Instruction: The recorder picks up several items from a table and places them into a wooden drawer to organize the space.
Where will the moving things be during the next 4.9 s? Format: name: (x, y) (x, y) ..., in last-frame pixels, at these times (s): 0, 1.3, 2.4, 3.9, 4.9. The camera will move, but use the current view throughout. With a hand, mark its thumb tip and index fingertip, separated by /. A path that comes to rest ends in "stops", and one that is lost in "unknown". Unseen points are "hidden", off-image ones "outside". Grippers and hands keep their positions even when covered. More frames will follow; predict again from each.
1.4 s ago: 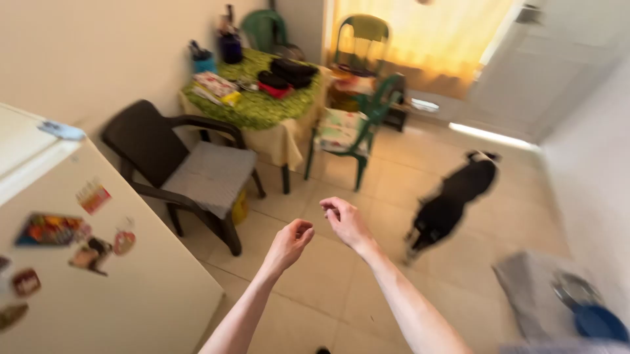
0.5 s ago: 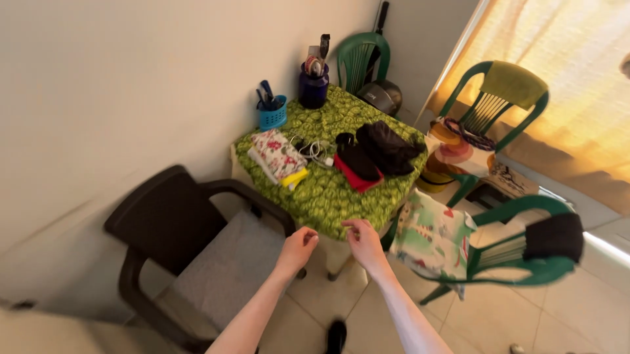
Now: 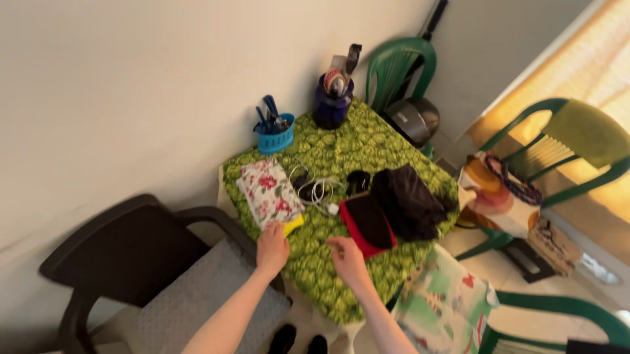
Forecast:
floral print folded garment: (270, 192) (337, 249) (339, 260) (339, 273) outside
left hand: (285, 239)/(280, 224) (330, 241)/(323, 228) (354, 277)/(350, 269) (323, 264)/(326, 264) outside
right hand: (333, 248)/(329, 240) (348, 247)/(349, 243) (380, 290)/(376, 285) (366, 291)/(366, 285) outside

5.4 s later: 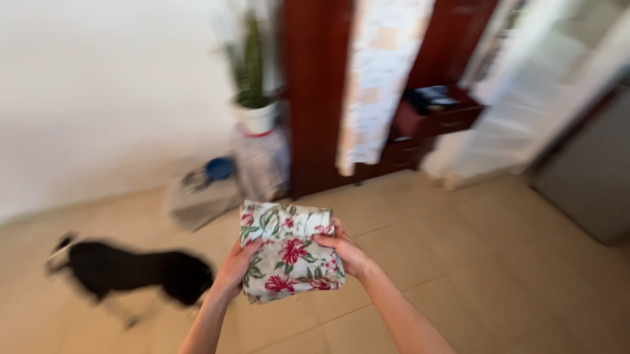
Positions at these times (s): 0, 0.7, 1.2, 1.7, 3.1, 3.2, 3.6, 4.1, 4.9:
floral print folded garment: (290, 251) (431, 140) (481, 106) (470, 82) (443, 95) (444, 93) (450, 86) (450, 86) hidden
left hand: (259, 238)/(266, 232) (408, 135)/(409, 133) (457, 113)/(460, 101) (457, 86)/(446, 83) (437, 100)/(431, 100) (441, 98)/(432, 96) (438, 98)/(430, 91) (430, 90)/(422, 92) (428, 206)/(421, 212)
right hand: (316, 238)/(319, 222) (448, 135)/(438, 137) (494, 109)/(490, 101) (475, 90)/(470, 81) (443, 100)/(440, 97) (443, 102)/(443, 98) (449, 103)/(448, 98) (435, 81)/(429, 82) (405, 193)/(403, 201)

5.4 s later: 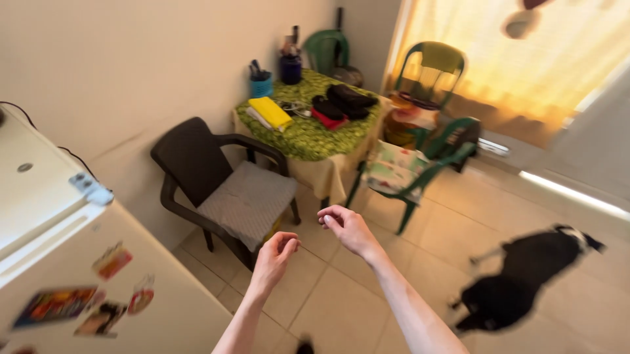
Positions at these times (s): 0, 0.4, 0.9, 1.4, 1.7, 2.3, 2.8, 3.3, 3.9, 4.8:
yellow folded garment: (270, 111) (270, 111) (270, 111) (268, 116) (270, 110) (320, 105) (330, 124) (323, 132) (325, 134) (365, 93)
left hand: (294, 240)/(296, 237) (285, 144)/(288, 145) (293, 119)/(293, 120) (272, 125)/(259, 128) (273, 112)/(264, 113) (318, 113)/(315, 107) (321, 121)/(324, 126) (324, 142)/(319, 133) (336, 141)/(339, 138) (358, 98)/(360, 99)
right hand: (326, 217)/(321, 214) (310, 136)/(307, 134) (313, 101)/(311, 101) (313, 101)/(311, 103) (312, 106)/(310, 108) (323, 102)/(321, 109) (341, 128)/(341, 132) (336, 146)/(346, 145) (347, 148)/(334, 151) (370, 105)/(391, 108)

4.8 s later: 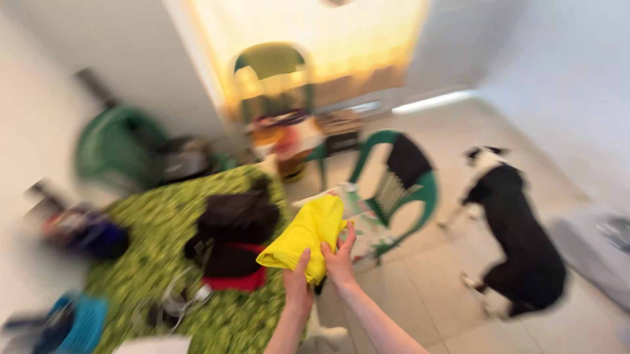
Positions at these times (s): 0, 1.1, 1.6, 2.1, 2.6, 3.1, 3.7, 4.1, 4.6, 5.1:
yellow folded garment: (306, 237) outside hidden hidden hidden hidden hidden hidden hidden hidden
left hand: (303, 253)/(298, 242) outside outside unknown
right hand: (324, 243)/(351, 222) outside unknown

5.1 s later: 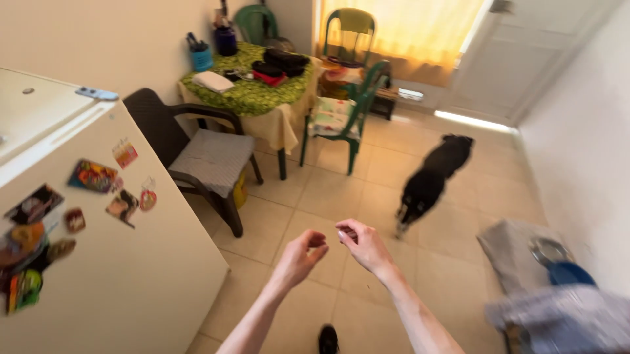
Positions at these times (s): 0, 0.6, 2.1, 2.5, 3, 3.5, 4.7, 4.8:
white folded garment: (213, 82) (213, 82) (211, 70) (238, 46) (255, 84) (262, 82) stops
left hand: (326, 247)/(322, 238) (250, 125)/(247, 125) (218, 80)/(213, 85) (247, 65)/(240, 56) (255, 88)/(250, 81) (265, 81)/(264, 77) (263, 90)/(255, 82) (262, 91)/(254, 83)
right hand: (340, 233)/(337, 226) (260, 107)/(258, 105) (248, 66)/(247, 68) (243, 59)/(246, 62) (268, 103)/(267, 105) (284, 93)/(291, 101) (269, 96)/(268, 90) (268, 102)/(269, 95)

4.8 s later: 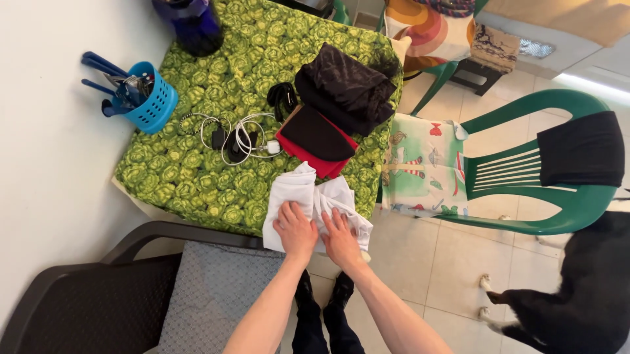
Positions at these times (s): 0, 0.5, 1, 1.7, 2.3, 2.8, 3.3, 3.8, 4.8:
white folded garment: (315, 213) (293, 212) (296, 209) (306, 212) (338, 215) (351, 216) (507, 275) outside outside
left hand: (312, 220)/(292, 203) (232, 205)/(219, 194) (261, 215)/(228, 190) (271, 209)/(259, 193) (322, 216)/(311, 200) (351, 214)/(350, 199) (513, 270)/(539, 252) outside outside
right hand: (323, 238)/(323, 213) (318, 229)/(335, 212) (310, 224)/(319, 211) (309, 222)/(323, 197) (353, 206)/(358, 200) (377, 212)/(399, 185) (548, 302)/(554, 260) outside unknown

